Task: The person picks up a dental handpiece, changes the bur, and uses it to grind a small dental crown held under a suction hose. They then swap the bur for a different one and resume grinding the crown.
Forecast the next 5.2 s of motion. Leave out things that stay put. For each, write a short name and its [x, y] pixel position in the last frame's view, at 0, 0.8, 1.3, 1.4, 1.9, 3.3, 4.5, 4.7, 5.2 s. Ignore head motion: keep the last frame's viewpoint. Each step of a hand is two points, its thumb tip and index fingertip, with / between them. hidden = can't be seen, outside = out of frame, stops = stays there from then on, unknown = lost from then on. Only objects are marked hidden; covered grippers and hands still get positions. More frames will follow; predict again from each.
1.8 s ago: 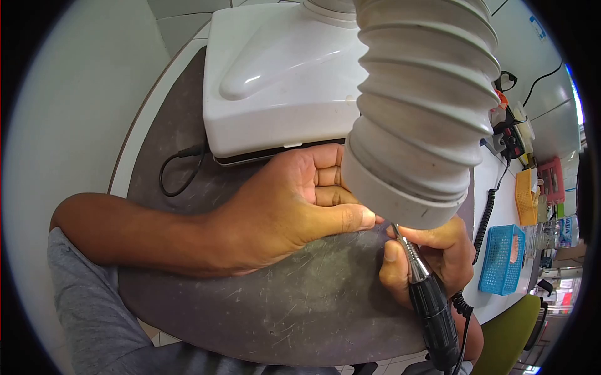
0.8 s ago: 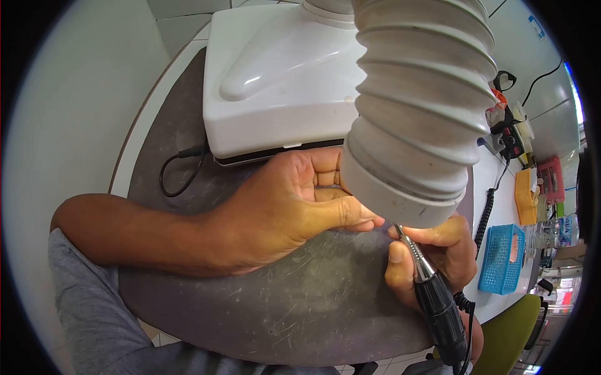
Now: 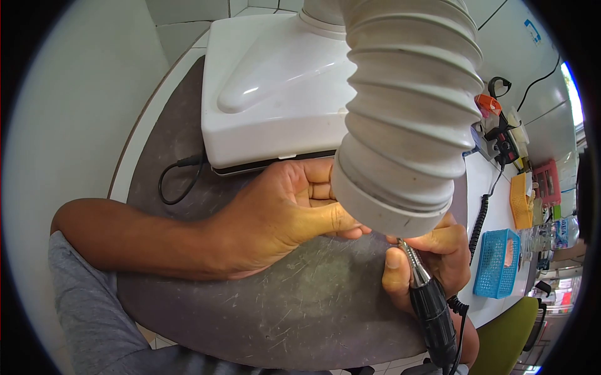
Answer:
black and silver dental handpiece: [427, 300] [421, 300] [420, 301] [424, 296] [421, 300] [420, 300] [412, 316] stops
left hand: [366, 213]/[378, 191] [366, 209]/[371, 201] [366, 211]/[370, 202] [364, 211]/[369, 203] [368, 212]/[367, 207] [364, 201]/[362, 204] [364, 206]/[377, 207] stops
right hand: [384, 249]/[409, 231] [372, 249]/[396, 231] [373, 248]/[396, 227] [374, 248]/[396, 226] [374, 250]/[394, 230] [374, 251]/[396, 231] [369, 270]/[394, 256] [371, 270]/[396, 252] [369, 275]/[395, 254]

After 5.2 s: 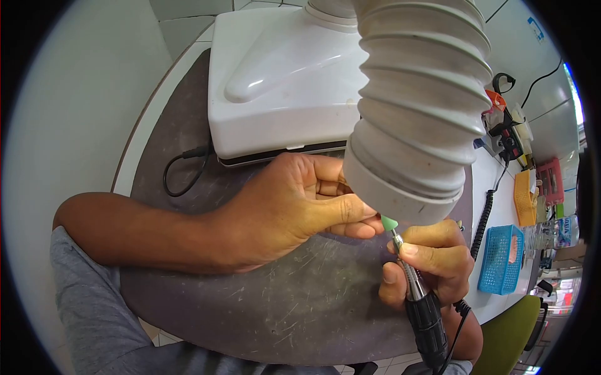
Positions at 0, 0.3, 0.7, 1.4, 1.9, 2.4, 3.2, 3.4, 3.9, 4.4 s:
black and silver dental handpiece: [423, 309] [421, 311] [441, 295] [434, 299] [433, 301] [429, 301] [430, 300] [449, 294] [447, 294] [445, 297]
left hand: [376, 199]/[388, 196] [378, 208]/[388, 200] [375, 196]/[385, 189] [374, 199]/[387, 190] [375, 206]/[388, 191] [375, 215]/[387, 188] [379, 203]/[389, 201] [377, 204]/[391, 197] [377, 207]/[389, 191] [381, 209]/[391, 200]
right hand: [379, 266]/[406, 244] [376, 271]/[404, 248] [395, 248]/[424, 230] [390, 246]/[415, 230] [388, 248]/[413, 231] [385, 252]/[410, 233] [384, 252]/[409, 234] [407, 244]/[433, 225] [406, 247]/[431, 227] [403, 247]/[428, 231]

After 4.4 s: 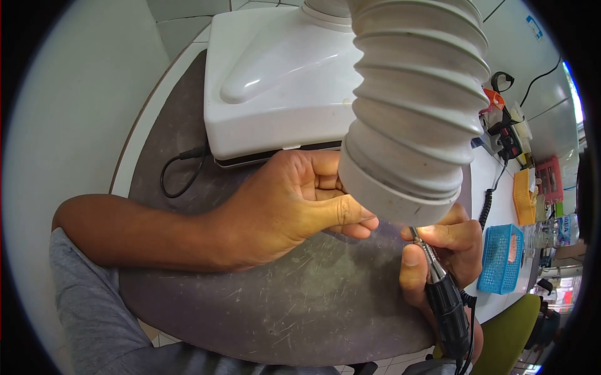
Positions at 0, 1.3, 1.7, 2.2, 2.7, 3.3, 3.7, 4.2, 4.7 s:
black and silver dental handpiece: [443, 295] [432, 303] [431, 303] [435, 301] [433, 303] [432, 300] [432, 301] [432, 302] [432, 293]
right hand: [401, 244]/[426, 228] [382, 253]/[410, 234] [382, 253]/[410, 235] [387, 250]/[415, 232] [385, 253]/[411, 233] [387, 250]/[412, 231] [386, 251]/[411, 234] [383, 252]/[408, 232] [382, 248]/[408, 226]

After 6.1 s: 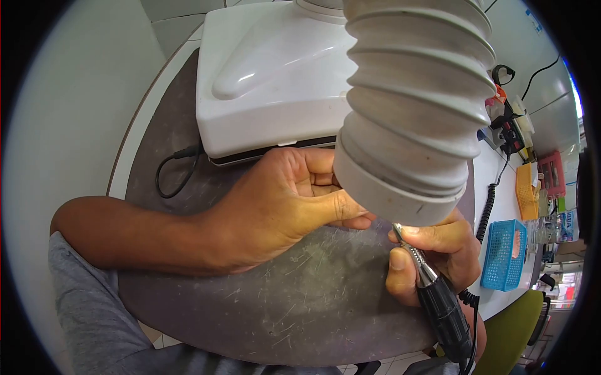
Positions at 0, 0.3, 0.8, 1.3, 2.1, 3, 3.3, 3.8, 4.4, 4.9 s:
black and silver dental handpiece: [437, 298] [435, 295] [437, 299] [435, 297] [439, 296] [500, 308] [473, 329] outside [483, 305] [481, 297]
green-tipped bur: hidden hidden hidden hidden hidden [455, 358] outside hidden [536, 236] [524, 225]
left hand: [373, 199]/[385, 189] [372, 200]/[384, 190] [373, 206]/[383, 194] [373, 205]/[385, 190] [373, 196]/[384, 191] [362, 232]/[364, 223] [383, 215]/[386, 210] [450, 354]/[490, 337] [452, 343]/[456, 322] [458, 334]/[460, 311]
right hand: [386, 246]/[410, 230] [386, 243]/[410, 227] [386, 249]/[409, 231] [386, 248]/[410, 229] [393, 244]/[416, 224] [487, 312]/[485, 294] [467, 338]/[486, 309] outside/[473, 359] [503, 310]/[484, 272] [488, 305]/[490, 269]

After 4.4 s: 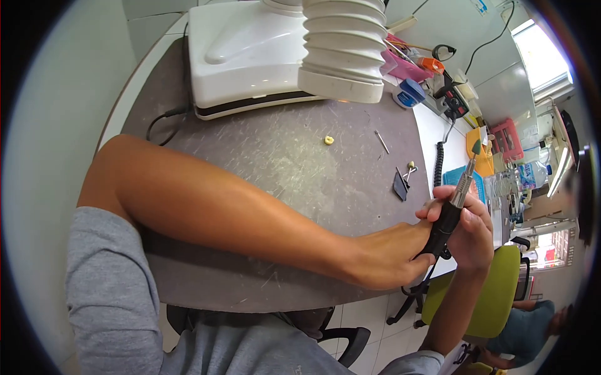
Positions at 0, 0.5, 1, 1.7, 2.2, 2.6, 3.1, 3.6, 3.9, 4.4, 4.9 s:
black and silver dental handpiece: [448, 217] [444, 213] [437, 210] [437, 210] [437, 210] [437, 210] [437, 212] [438, 211] [437, 208] [436, 205] [455, 224]
green-tipped bur: [476, 148] [462, 145] [434, 140] [398, 136] stops
yellow-tipped bur: [411, 166] [411, 166] [411, 166] [437, 147] [458, 130] [463, 130] [463, 132] [453, 140] [451, 144] [448, 141] [496, 204]
left hand: [432, 261]/[429, 244] [435, 253]/[430, 235] [438, 249]/[426, 241] [438, 252]/[425, 240] [436, 253]/[424, 242] [435, 253]/[425, 241] [433, 255]/[424, 240] [437, 253]/[425, 243] [437, 250]/[423, 241] [435, 249]/[421, 236] [435, 245]/[455, 223]
right hand: [467, 211]/[439, 189] [451, 210]/[444, 189] [419, 117]/[414, 117] [434, 144]/[433, 142] [464, 129]/[455, 125] [468, 129]/[460, 126] [468, 130]/[460, 128] [460, 139]/[451, 135] [456, 143]/[448, 137] [434, 202]/[443, 218] [494, 290]/[440, 263]

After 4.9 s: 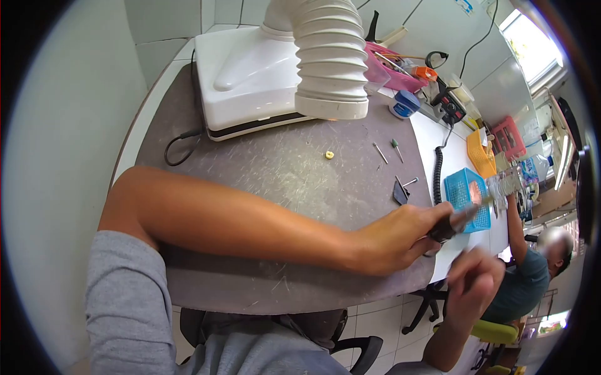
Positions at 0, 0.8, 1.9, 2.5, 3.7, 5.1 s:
black and silver dental handpiece: [453, 223] [456, 207] [400, 185] [394, 185] stops
yellow-tipped bur: [490, 199] [382, 160] hidden hidden hidden hidden
left hand: [435, 245]/[453, 222] [332, 160]/[335, 151] [326, 137]/[332, 137] [328, 137]/[330, 135] [327, 138]/[330, 138] [328, 138]/[335, 134]
right hand: [492, 280]/[440, 261] [436, 201]/[400, 167] [353, 164]/[369, 143] [347, 163]/[362, 141] [348, 161]/[362, 140] [342, 161]/[357, 140]

